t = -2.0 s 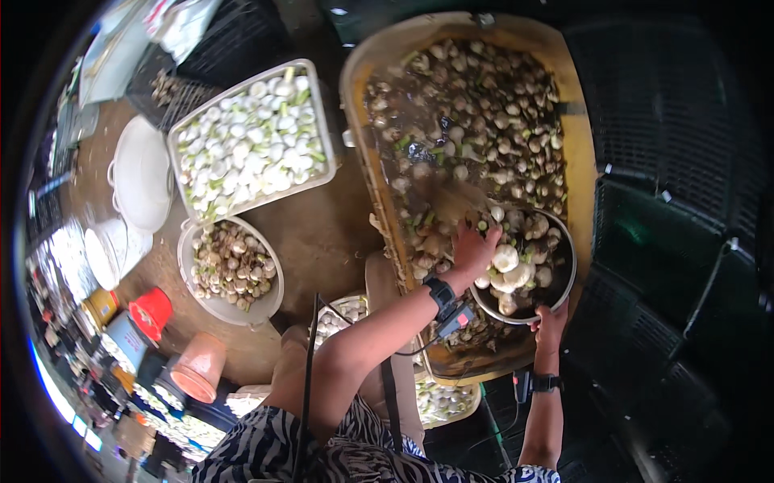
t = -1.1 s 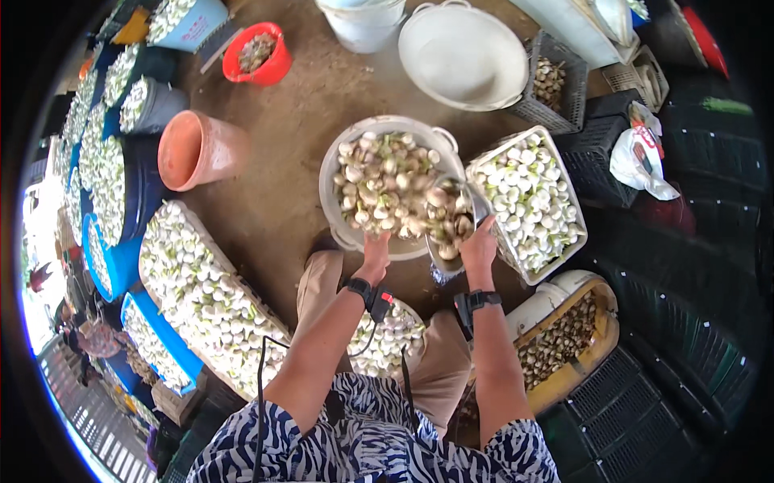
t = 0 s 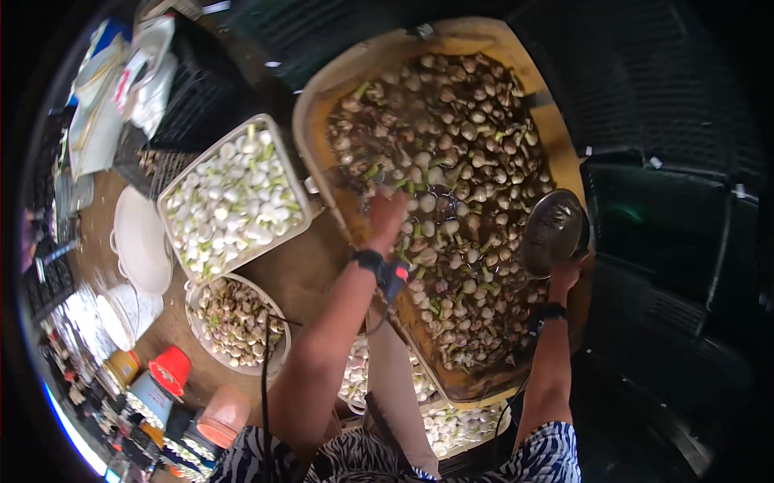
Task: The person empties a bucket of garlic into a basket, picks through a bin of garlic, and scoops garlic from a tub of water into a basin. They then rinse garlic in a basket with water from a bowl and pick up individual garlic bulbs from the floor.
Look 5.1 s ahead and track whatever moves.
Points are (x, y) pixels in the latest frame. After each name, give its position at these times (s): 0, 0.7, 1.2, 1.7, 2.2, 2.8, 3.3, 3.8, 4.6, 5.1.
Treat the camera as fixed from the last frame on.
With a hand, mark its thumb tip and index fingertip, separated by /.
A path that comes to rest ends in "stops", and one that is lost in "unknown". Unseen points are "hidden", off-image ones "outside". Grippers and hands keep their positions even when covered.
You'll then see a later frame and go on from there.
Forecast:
stainless steel bowl: (554, 233) (464, 211) (466, 234) (507, 262) (303, 327) (195, 339) (181, 299) (545, 269) (472, 252) (473, 268)
left hand: (400, 189)/(387, 184) (402, 166)/(404, 173) (432, 198)/(423, 198) (461, 236)/(461, 231) (243, 349)/(255, 344) (248, 373)/(255, 367) (280, 339)/(279, 333) (434, 239)/(425, 231) (442, 201)/(430, 199) (452, 215)/(443, 215)
right hand: (562, 252)/(587, 245) (470, 225)/(487, 210) (490, 258)/(499, 236) (545, 294)/(555, 257) (344, 349)/(332, 304) (189, 326)/(168, 311) (200, 292)/(169, 265) (554, 296)/(576, 286) (479, 251)/(488, 235) (497, 277)/(498, 255)

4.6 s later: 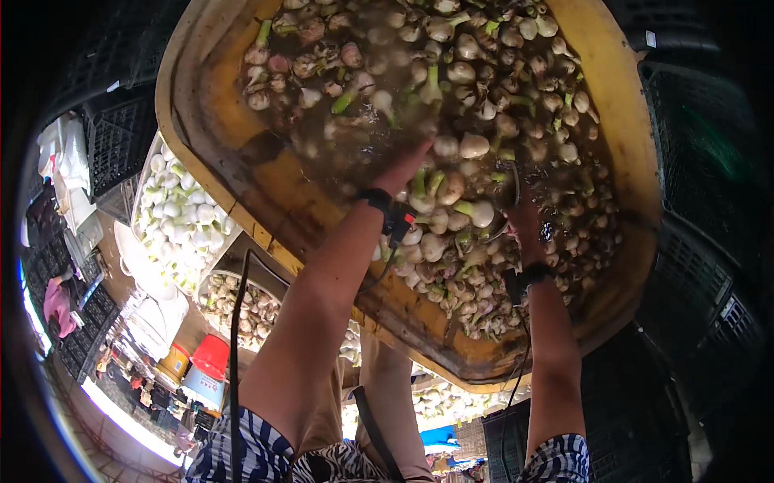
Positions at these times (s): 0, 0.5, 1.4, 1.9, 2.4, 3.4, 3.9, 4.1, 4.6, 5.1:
stainless steel bowl: (496, 199) (493, 231) (246, 357) (203, 334) (188, 344) (557, 212) (476, 172) (452, 174) (502, 223) (361, 360)
left hand: (435, 137)/(424, 133) (445, 161)/(438, 159) (176, 368)/(195, 325) (231, 343)/(238, 334) (252, 350)/(255, 343) (332, 148)/(311, 140) (377, 131)/(375, 130) (388, 133)/(393, 135) (482, 186)/(441, 161) (256, 352)/(230, 284)
right hand: (505, 197)/(518, 175) (527, 247)/(530, 210) (272, 411)/(233, 362) (191, 333)/(178, 320) (171, 340)/(154, 332) (568, 237)/(598, 226) (490, 188)/(510, 157) (470, 197)/(486, 167) (537, 281)/(557, 239) (442, 455)/(472, 423)

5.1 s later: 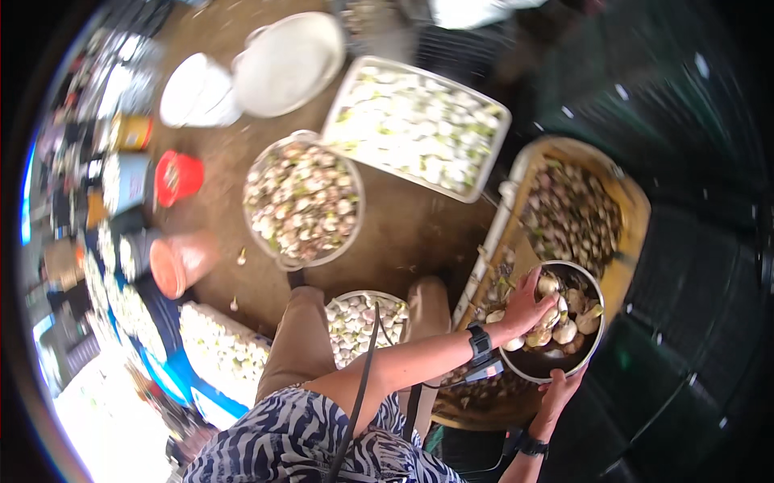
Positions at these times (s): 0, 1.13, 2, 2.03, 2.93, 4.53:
stainless steel bowl: (550, 321) (306, 168) (511, 255) (538, 278) (522, 280) (307, 192)
left hand: (553, 293)/(535, 261) (298, 237)/(295, 239) (333, 241)/(333, 237) (350, 245)/(351, 240) (486, 239)/(480, 216) (295, 227)/(305, 227)
right hand: (554, 367)/(580, 347) (313, 160)/(304, 134) (519, 297)/(532, 285) (543, 323)/(556, 313) (513, 292)/(517, 292) (331, 212)/(330, 178)

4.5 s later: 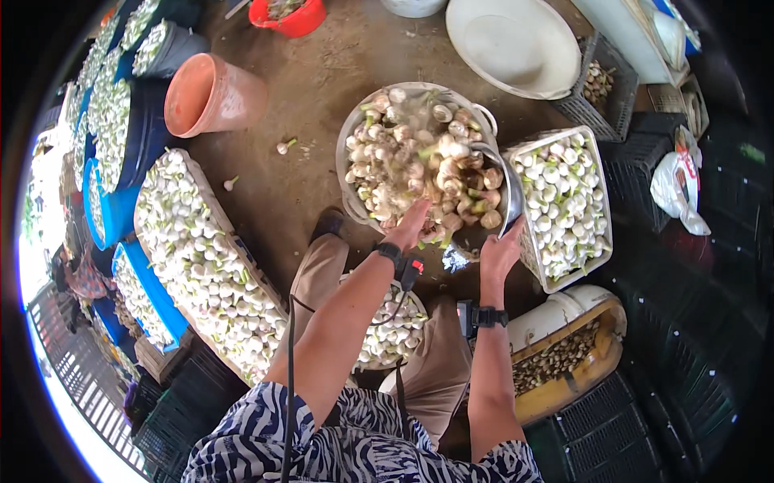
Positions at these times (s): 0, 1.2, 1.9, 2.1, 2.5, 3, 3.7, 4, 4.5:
stainless steel bowl: (489, 193) (547, 365) (489, 327) (499, 372) (509, 377) (523, 340) (500, 180) (535, 158) (544, 390)
left hand: (430, 197)/(429, 199) (427, 227)/(421, 225) (447, 258)/(448, 253) (471, 293)/(471, 287) (500, 317)/(499, 306) (514, 284)/(511, 291) (430, 163)/(430, 164) (422, 190)/(413, 183) (467, 271)/(465, 259)
right hand: (496, 234)/(526, 212) (531, 418)/(536, 423) (479, 335)/(479, 336) (483, 380)/(485, 381) (488, 398)/(491, 395) (513, 382)/(521, 372) (516, 232)/(546, 204) (551, 217)/(585, 192) (521, 409)/(527, 412)

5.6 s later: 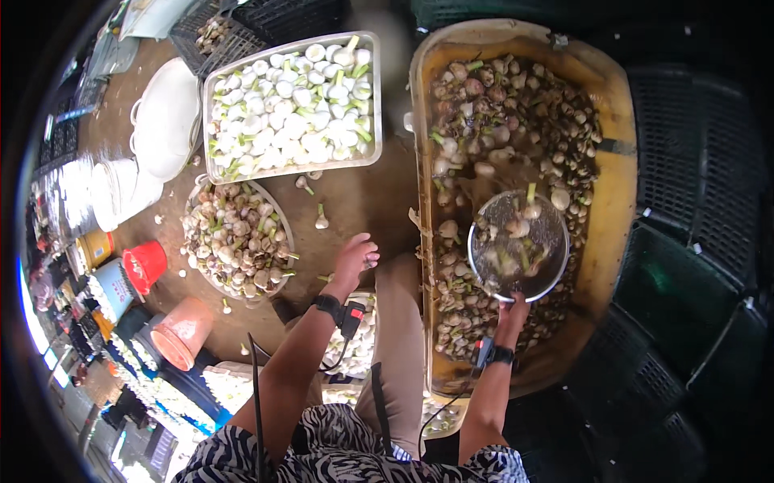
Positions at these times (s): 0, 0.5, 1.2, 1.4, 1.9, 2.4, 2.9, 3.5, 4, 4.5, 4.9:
stainless steel bowl: (519, 245) (398, 243) (182, 250) (154, 233) (196, 274) (175, 334) (188, 344) (151, 373) hidden hidden hidden
garlic bulb with green stem: (244, 350) (244, 350) (244, 350) (244, 350) (244, 350) (244, 350) (244, 350) (244, 350) (247, 353) (244, 332) (213, 289)
garlic bulb with green stem: (226, 308) (226, 308) (226, 308) (226, 308) (226, 308) (226, 308) (226, 308) (226, 308) (225, 305) (224, 316) (213, 283)
left hand: (370, 244)/(367, 233) (280, 237)/(308, 230) (205, 271)/(211, 265) (213, 270)/(216, 261) (236, 311)/(237, 310) (220, 346)/(222, 342) (228, 361)/(229, 363) (247, 342)/(247, 340) (251, 347)/(249, 352) (243, 329)/(245, 328) (221, 286)/(210, 277)
right hand: (514, 289)/(520, 285) (429, 297)/(445, 269) (208, 257)/(178, 233) (187, 219)/(150, 204) (203, 271)/(207, 264) (171, 336)/(174, 331) (182, 342)/(185, 337) (170, 348)/(172, 343) (229, 310)/(224, 312) (224, 319)/(219, 314) (212, 287)/(202, 276)

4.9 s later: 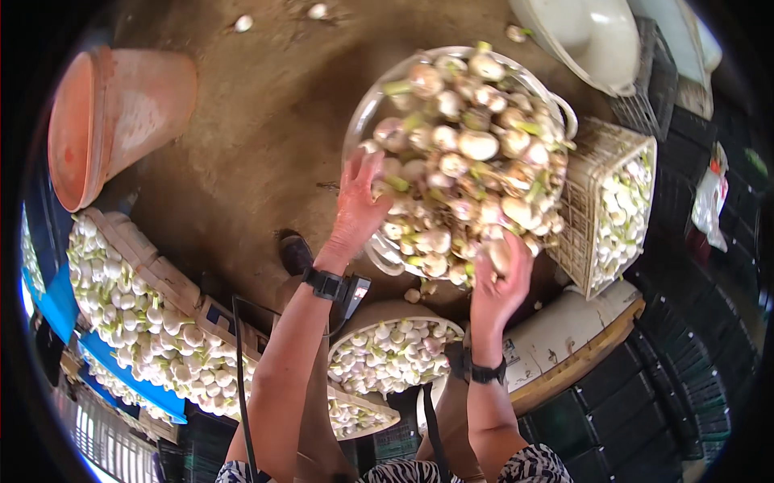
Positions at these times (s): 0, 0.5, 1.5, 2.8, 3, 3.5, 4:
handful of garlic bulbs: hidden hidden (489, 205) (508, 205) (513, 213) (553, 252) (546, 235)
left hand: (379, 188)/(379, 152) (349, 178)/(333, 149) (393, 263)/(390, 253) (520, 221)/(519, 198) (525, 227)/(522, 206) (552, 283)/(558, 252) (525, 240)/(526, 219)
right hand: (483, 251)/(508, 231) (492, 285)/(495, 282) (535, 282)/(537, 280) (509, 228)/(531, 213) (520, 227)/(530, 209) (563, 265)/(572, 235) (550, 242)/(554, 233)

